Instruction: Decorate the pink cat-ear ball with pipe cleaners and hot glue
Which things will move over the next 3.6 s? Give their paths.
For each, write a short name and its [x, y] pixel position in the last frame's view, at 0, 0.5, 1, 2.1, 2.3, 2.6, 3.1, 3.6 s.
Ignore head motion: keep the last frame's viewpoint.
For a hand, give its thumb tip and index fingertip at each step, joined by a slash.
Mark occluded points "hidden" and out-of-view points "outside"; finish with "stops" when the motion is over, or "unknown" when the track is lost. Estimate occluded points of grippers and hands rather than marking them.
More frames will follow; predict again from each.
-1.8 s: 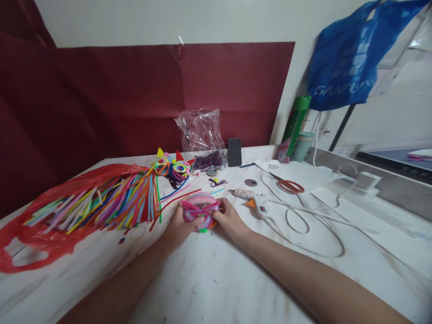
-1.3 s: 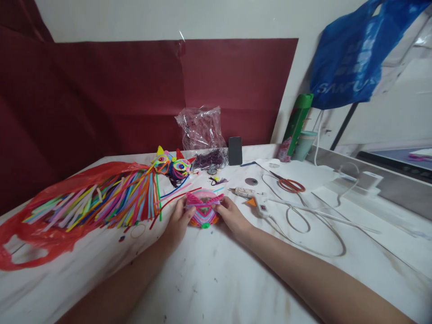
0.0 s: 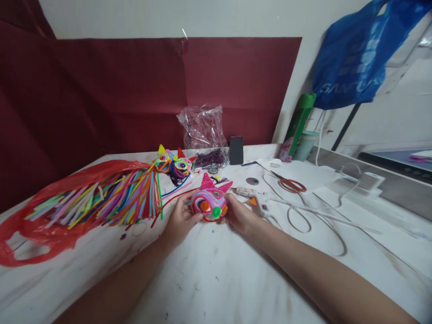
left hand: [203, 213]/[194, 195] [199, 212]/[195, 196] [200, 212]/[196, 196] [202, 213]/[195, 196] [201, 213]/[194, 196] [201, 213]/[194, 196] [206, 218]/[199, 198] [208, 218]/[202, 200]

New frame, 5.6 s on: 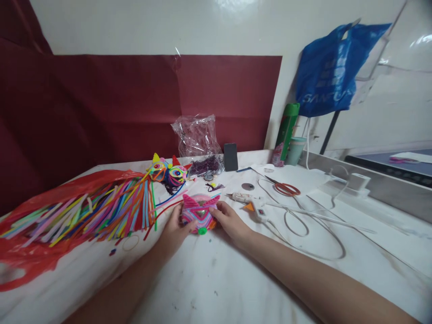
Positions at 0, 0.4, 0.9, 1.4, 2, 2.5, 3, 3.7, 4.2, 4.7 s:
left hand: [199, 219]/[192, 202] [200, 224]/[191, 202] [198, 226]/[187, 195] [199, 226]/[186, 196] [199, 227]/[184, 199] [199, 225]/[188, 202] [199, 226]/[186, 200] [201, 228]/[186, 201] [199, 223]/[190, 202] [199, 224]/[189, 201]

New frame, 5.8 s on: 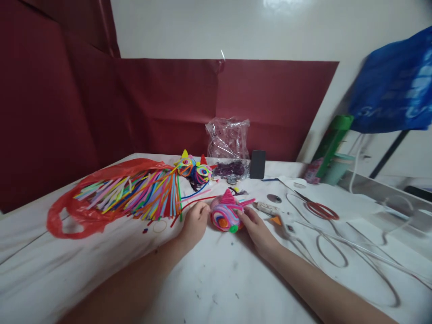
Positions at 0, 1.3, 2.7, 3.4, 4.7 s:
left hand: [209, 207]/[208, 215] [232, 234]/[220, 202] [226, 228]/[217, 200] [228, 230]/[218, 200] [154, 180]/[152, 185]
right hand: [237, 209]/[237, 210] [233, 218]/[235, 207] [229, 224]/[234, 206] stops

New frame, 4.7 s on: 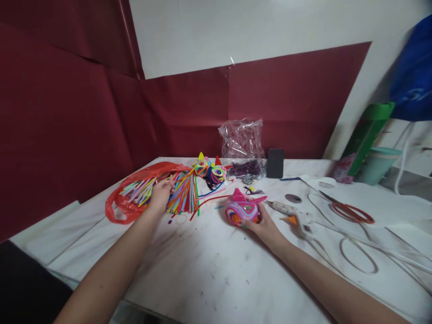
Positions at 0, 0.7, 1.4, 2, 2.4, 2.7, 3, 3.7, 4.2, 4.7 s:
pink cat-ear ball: [242, 210] [241, 207] [246, 202] [243, 205] [240, 207] [242, 216] [242, 216] [231, 218] [228, 205] [234, 215]
red pipe cleaner: [209, 200] [207, 199] [212, 196] [214, 196] [185, 160] [268, 214] [303, 260] [261, 248] [286, 255] [293, 268]
left hand: [174, 180]/[173, 184] [199, 202]/[197, 207] [193, 206]/[197, 207] [194, 205]/[191, 210] [201, 196]/[197, 199] [222, 203]/[218, 207] [227, 214]/[226, 218] [212, 225]/[211, 197] [234, 211]/[227, 191] [237, 219]/[232, 197]
right hand: [240, 218]/[247, 204] [241, 216]/[247, 201] [248, 207]/[251, 199] [244, 213]/[248, 200] [235, 220]/[243, 199] [253, 210]/[259, 198] [264, 253]/[245, 227] [245, 206]/[247, 217] [251, 207]/[249, 212] [244, 220]/[249, 233]

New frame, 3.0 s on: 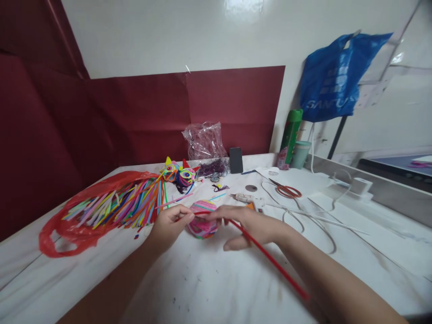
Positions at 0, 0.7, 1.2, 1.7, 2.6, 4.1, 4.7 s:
pink cat-ear ball: [203, 219] [199, 219] [195, 207] [202, 216] [200, 216] [201, 216] [207, 218]
red pipe cleaner: [252, 239] [226, 240] [245, 240] [249, 249] [260, 269] [218, 225] [245, 259]
left hand: [192, 216]/[191, 220] [182, 231]/[180, 202] [201, 212]/[195, 194] [204, 218]/[199, 199] [200, 209]/[202, 201] [201, 215]/[199, 201] [204, 226]/[203, 205]
right hand: [223, 243]/[206, 223] [210, 204]/[213, 215] [215, 204]/[213, 209] [210, 218]/[216, 229] [214, 220]/[203, 219] [213, 222]/[208, 224] [210, 230]/[216, 238]

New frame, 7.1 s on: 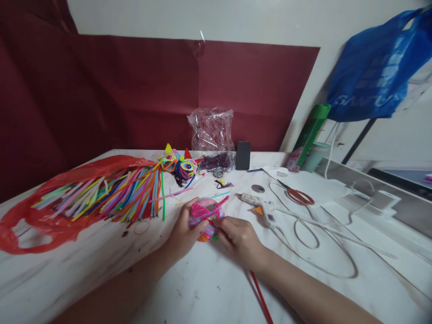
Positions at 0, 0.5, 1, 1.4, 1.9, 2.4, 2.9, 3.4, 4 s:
pink cat-ear ball: [205, 219] [205, 219] [205, 218] [204, 218] [197, 208] [202, 213] [202, 214] stops
red pipe cleaner: [254, 279] [254, 277] [253, 277] [251, 274] [251, 228] stops
white hot glue gun: [258, 203] [258, 203] [258, 203] [258, 203] [258, 203] [257, 201] [277, 181] [265, 202] [246, 236]
left hand: [206, 222]/[199, 199] [203, 217]/[198, 200] [203, 220]/[197, 200] [208, 224]/[198, 199] [196, 206]/[190, 197] [206, 213]/[198, 196] unknown
right hand: [219, 227]/[215, 233] [219, 228]/[215, 231] [220, 227]/[216, 234] [224, 223]/[219, 226] [235, 201]/[231, 197] [260, 209]/[269, 217] [270, 200]/[276, 202] [262, 216]/[258, 231] [248, 252]/[248, 260]

